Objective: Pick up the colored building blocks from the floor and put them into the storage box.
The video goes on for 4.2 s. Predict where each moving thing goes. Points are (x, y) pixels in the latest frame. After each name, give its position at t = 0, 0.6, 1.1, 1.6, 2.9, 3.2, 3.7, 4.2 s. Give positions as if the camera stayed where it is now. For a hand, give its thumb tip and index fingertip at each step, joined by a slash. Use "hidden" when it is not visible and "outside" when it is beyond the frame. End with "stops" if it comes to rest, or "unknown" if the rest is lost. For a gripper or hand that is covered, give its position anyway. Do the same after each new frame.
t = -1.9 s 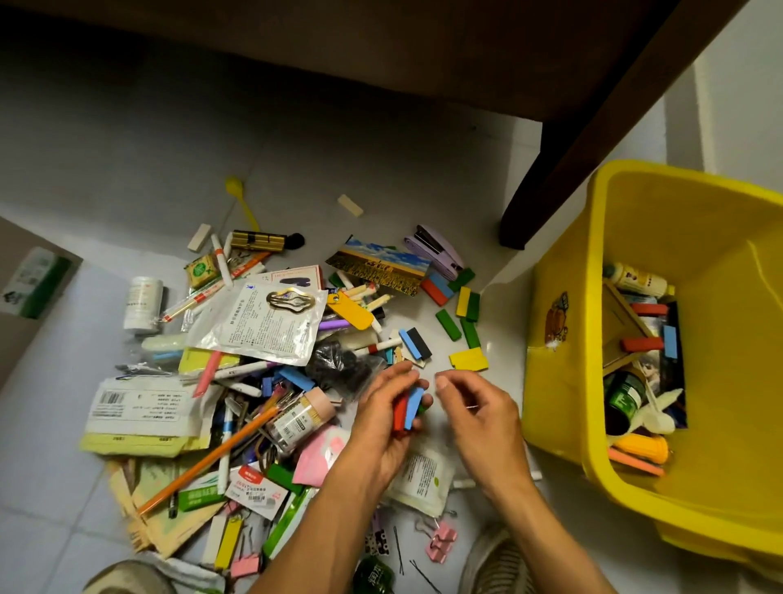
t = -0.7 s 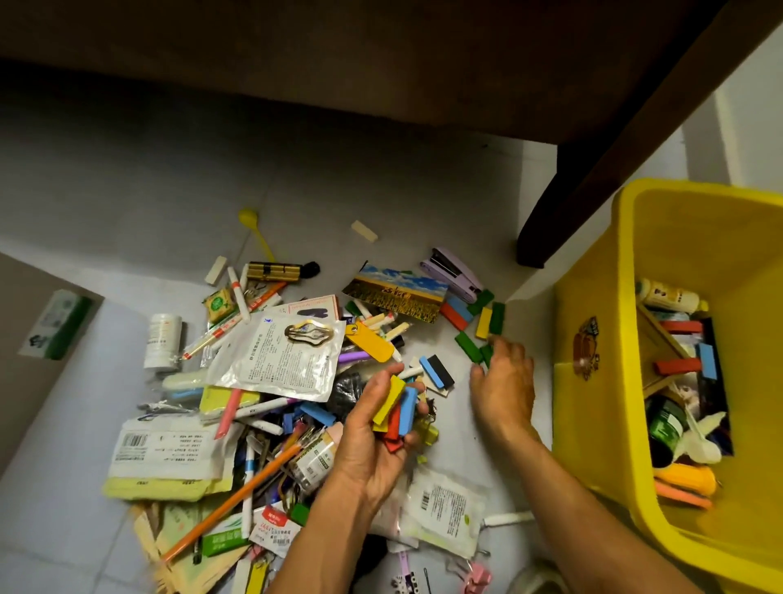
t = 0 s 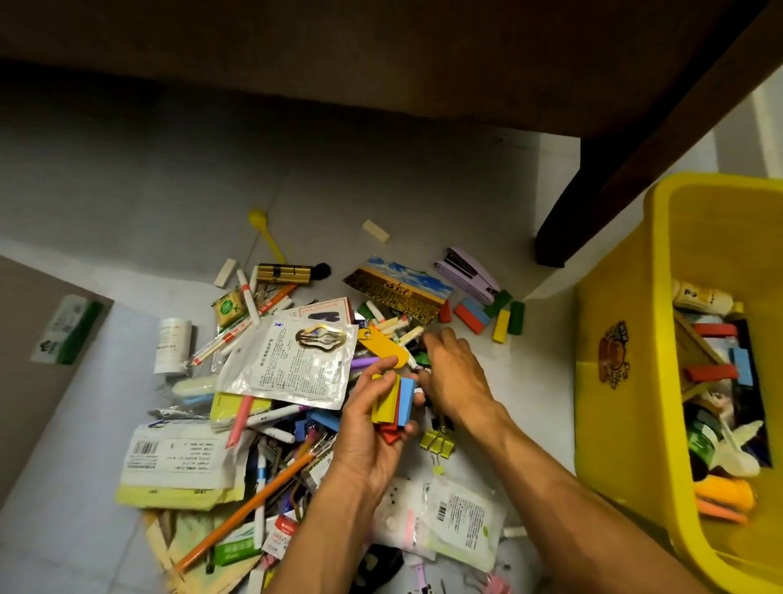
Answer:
red block: (390, 427) (555, 439) hidden hidden hidden hidden hidden hidden
blue block: (405, 402) (527, 363) (609, 351) (680, 340) stops
pair of yellow blocks: (384, 399) (503, 363) (630, 372) (765, 381) hidden hidden hidden hidden
green block: (548, 383) (633, 430) hidden hidden hidden hidden hidden hidden
green block: (534, 360) (624, 375) hidden hidden hidden hidden hidden hidden
yellow block: (502, 326) (502, 326) (502, 326) (502, 326) (502, 326) (502, 326) (502, 326) (495, 348)
left hand: (399, 376)/(404, 360) (587, 357)/(578, 328) (642, 381)/(633, 352) (444, 323)/(448, 296) (686, 266)/(665, 230) (492, 346)/(495, 328) (471, 354)/(467, 341) (480, 318)/(457, 313)
right hand: (425, 366)/(424, 336) (667, 387)/(647, 338) outside (504, 301)/(506, 276) (724, 419)/(662, 399) (556, 389)/(538, 382) (519, 346)/(520, 332) (493, 354)/(505, 344)

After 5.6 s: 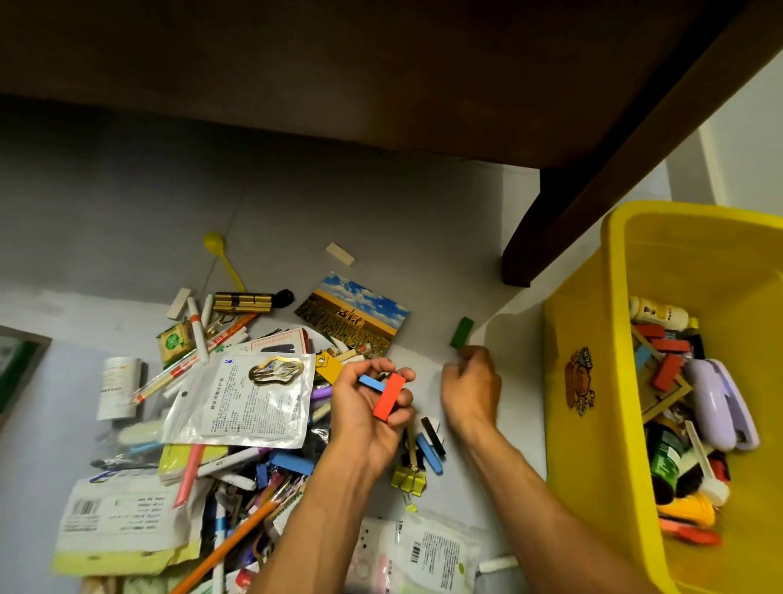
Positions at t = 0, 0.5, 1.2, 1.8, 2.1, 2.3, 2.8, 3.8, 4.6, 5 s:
blue block: (372, 383) hidden hidden hidden hidden (385, 484) (411, 492) hidden hidden hidden
red block: (389, 397) (368, 432) hidden hidden hidden (366, 496) (435, 495) hidden hidden hidden
yellow block: hidden hidden hidden hidden hidden hidden (497, 559) (682, 448) hidden hidden
green block: (461, 332) (451, 341) (420, 403) (420, 396) (419, 400) (438, 404) (500, 507) hidden hidden hidden
blue block: (429, 454) (429, 454) hidden hidden (410, 479) (400, 465) hidden hidden hidden hidden
black block: (433, 438) (433, 438) (440, 455) (445, 469) (430, 425) (442, 451) (504, 582) hidden hidden hidden
small pale green packet: (434, 557) (434, 557) (434, 557) (434, 557) (434, 557) (434, 557) (434, 557) (434, 557) (608, 345) (655, 329)
white marker: (498, 565) (498, 565) (498, 565) (498, 565) (498, 565) (498, 565) hidden hidden (694, 364) (642, 406)
left hand: (379, 363)/(393, 371) (369, 404)/(384, 406) (405, 452)/(403, 455) (425, 475)/(422, 468) (407, 458)/(407, 446) (385, 462)/(394, 458) (435, 440)/(464, 439) (439, 585)/(440, 542) (750, 501)/(667, 408) outside
right hand: (461, 358)/(465, 346) (448, 345)/(450, 333) (428, 431)/(436, 440) (437, 460)/(448, 459) (415, 428)/(419, 380) (411, 428)/(422, 413) (478, 517)/(457, 473) (504, 587)/(486, 565) outside outside

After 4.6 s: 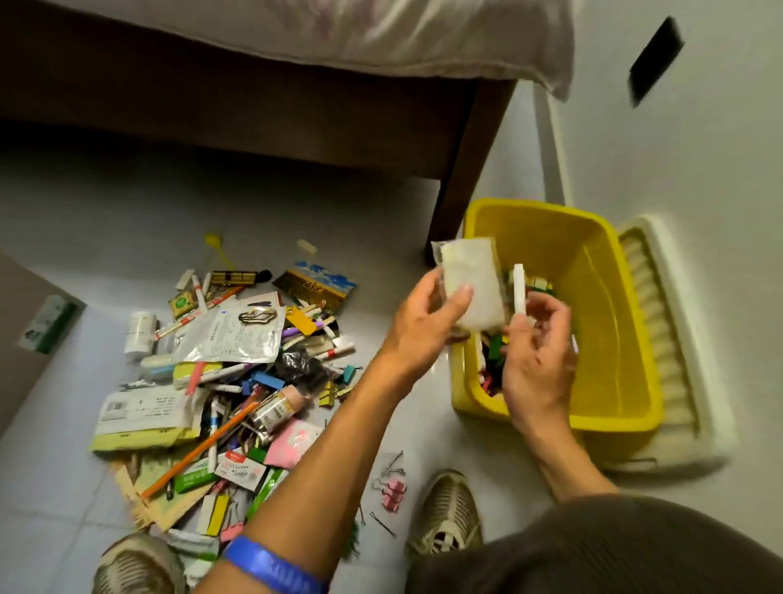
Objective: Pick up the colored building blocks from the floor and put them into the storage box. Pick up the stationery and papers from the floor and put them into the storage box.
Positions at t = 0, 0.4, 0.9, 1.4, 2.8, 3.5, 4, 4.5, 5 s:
small pale green packet: (471, 284) (514, 282) stops
white marker: (519, 291) (501, 328) (501, 328) hidden hidden hidden hidden hidden hidden
small green bottle: (338, 531) (338, 531) (344, 459) (510, 292) hidden (497, 302) stops
pink binder clip: (393, 492) (393, 492) (371, 474) hidden hidden hidden hidden hidden hidden
pink and white packet: (294, 445) (294, 445) (294, 445) (294, 445) (486, 351) (521, 337) stops
clear bottle with peach cap: (276, 410) (276, 410) (276, 410) (276, 410) (406, 319) hidden hidden hidden hidden
small black plastic bag: (300, 369) (300, 369) (300, 369) (300, 369) (300, 369) (300, 369) (310, 381) (548, 312) (547, 371)
left hand: (460, 289)/(449, 272) (336, 485)/(332, 468) (353, 465)/(344, 445) (446, 309)/(430, 290) (434, 330)/(416, 304) (291, 389)/(287, 378) (262, 384)/(268, 373) (321, 373)/(324, 359) (242, 356)/(230, 337)
right hand: (518, 311)/(526, 291) (386, 473)/(373, 454) (364, 462)/(366, 465) (510, 345)/(512, 314) (504, 353)/(503, 336) (326, 394)/(318, 378) (307, 367)/(303, 357) (439, 315)/(382, 308) (285, 321)/(274, 327)

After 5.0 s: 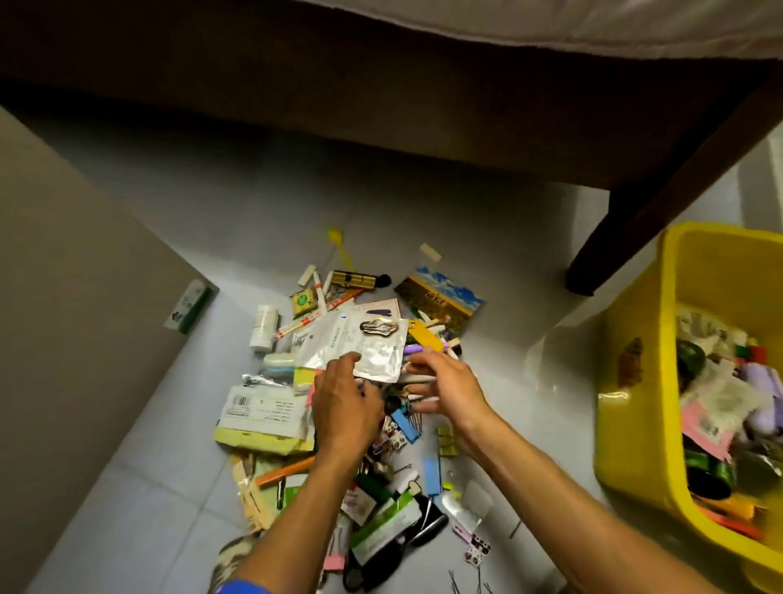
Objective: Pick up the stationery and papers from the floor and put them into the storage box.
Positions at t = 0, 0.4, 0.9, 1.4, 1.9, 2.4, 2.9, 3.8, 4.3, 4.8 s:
large white printed pouch: (355, 344) (356, 343) (401, 339) (702, 298) (549, 312) (521, 326) (616, 316) (708, 381) stops
gold and black hair clip: (378, 327) (378, 327) (444, 338) hidden hidden hidden hidden hidden hidden hidden
small red and white box: (357, 503) (357, 503) (357, 503) hidden hidden hidden hidden hidden (327, 470) (306, 493)
green and white sachet: (385, 528) (385, 528) (385, 528) (385, 528) (385, 528) (385, 528) (385, 528) (385, 528) (385, 528) (373, 516)
left hand: (365, 376)/(354, 352) (336, 357)/(311, 340) (350, 376)/(339, 349) (432, 399)/(424, 365) (406, 392)/(407, 366) (419, 347)/(421, 328) (441, 375)/(452, 353) (377, 511)/(376, 481) (350, 503)/(343, 467) (287, 462)/(318, 484)
right hand: (418, 347)/(403, 350) (378, 340)/(392, 307) (440, 344)/(442, 348) (602, 417)/(594, 372) (487, 367)/(488, 350) (500, 351)/(514, 318) (628, 347)/(635, 341) (433, 496)/(418, 469) (423, 480)/(427, 461) (385, 520)/(381, 508)

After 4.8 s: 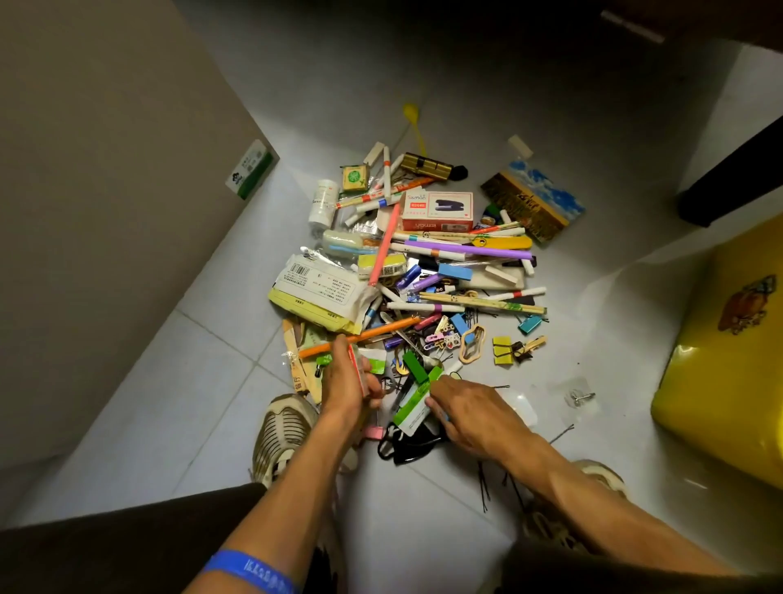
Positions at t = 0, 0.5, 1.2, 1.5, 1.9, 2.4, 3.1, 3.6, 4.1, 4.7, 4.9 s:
blue block: (484, 388) (484, 404) hidden hidden hidden hidden (778, 413) outside hidden hidden hidden
small red and white box: (357, 370) (407, 359) (414, 383) (415, 378) (386, 368) (440, 356) (573, 324) hidden hidden hidden hidden
green and white sachet: (417, 403) (472, 387) (452, 439) (443, 432) (446, 398) (445, 378) outside hidden hidden hidden hidden
black sunglasses: (414, 442) (414, 442) (432, 427) (449, 407) (432, 378) (445, 355) (701, 402) outside hidden hidden hidden
metal spoon: (428, 357) (428, 357) (428, 357) (428, 357) hidden hidden (611, 321) hidden hidden hidden hidden
white marker with black band: hidden (436, 373) (436, 373) (436, 373) hidden hidden (650, 316) outside outside stops
bunch of small clips: hidden hidden hidden hidden hidden hidden hidden hidden (511, 413) (511, 413) (490, 375)
left hand: (342, 338)/(370, 364) (421, 358)/(395, 357) (415, 384)/(408, 358) (415, 386)/(409, 374) (404, 381)/(394, 375) (393, 350)/(405, 331) (609, 343)/(613, 332) outside (490, 500)/(492, 466) (519, 477)/(520, 455) (481, 402)/(480, 387)
right hand: (429, 409)/(426, 398) (473, 405)/(488, 402) (469, 445)/(464, 437) (460, 430)/(444, 403) (471, 394)/(452, 374) (472, 381)/(459, 362) (696, 388)/(708, 365) outside (558, 460)/(551, 454) (543, 408)/(556, 370) (541, 402)/(559, 373)

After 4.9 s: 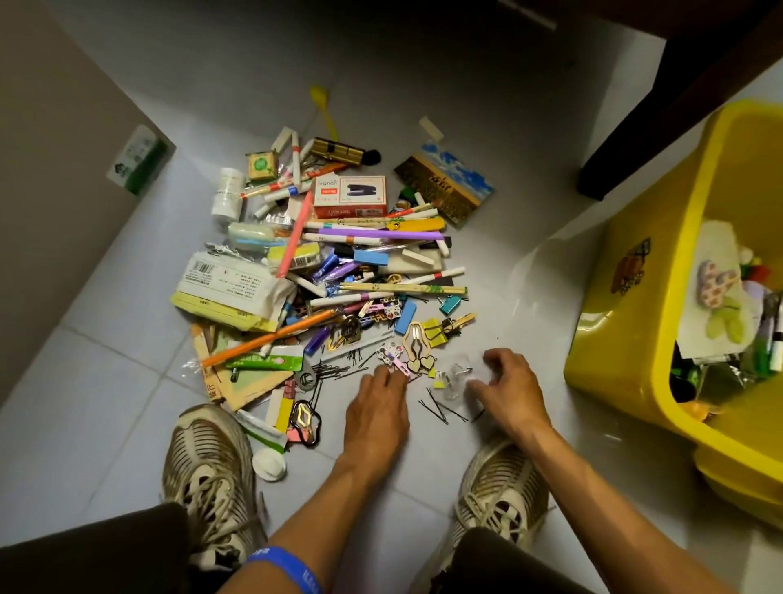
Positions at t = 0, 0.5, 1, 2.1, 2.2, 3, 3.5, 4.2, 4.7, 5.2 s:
bunch of small clips: (410, 358) (414, 329) (436, 335) hidden hidden hidden hidden hidden hidden hidden
long orange pencil: (269, 338) (269, 338) (269, 338) (269, 338) (269, 338) (324, 300) (306, 351) (284, 271) (309, 310) (306, 251)
pink pen: (295, 234) (295, 234) (295, 234) (295, 234) (295, 234) (295, 234) (295, 234) (311, 210) (397, 250) (380, 182)
long purple pen: (380, 234) (380, 234) (380, 234) (380, 234) (380, 234) (380, 234) (380, 234) (380, 234) (380, 234) (392, 184)
wrapped wooden chopsticks: (404, 289) (404, 289) (404, 289) (404, 289) (404, 289) (404, 289) (390, 294) (360, 281) (396, 268) (402, 223)
left hand: (406, 386)/(405, 371) (408, 323)/(385, 305) (408, 317)/(425, 309) (450, 312)/(454, 295) (366, 320)/(367, 306) (352, 295)/(361, 280) (343, 332)/(341, 325) (302, 267)/(298, 263) (344, 297)/(347, 284) (343, 233)/(347, 215)
right hand: (464, 378)/(479, 349) (407, 336)/(425, 307) (431, 325)/(430, 307) (502, 314)/(492, 305) (432, 325)/(419, 317) (419, 330)/(415, 320) (416, 305)/(419, 297) (381, 289)/(387, 281) (419, 279)/(413, 250) (421, 242)/(418, 228)

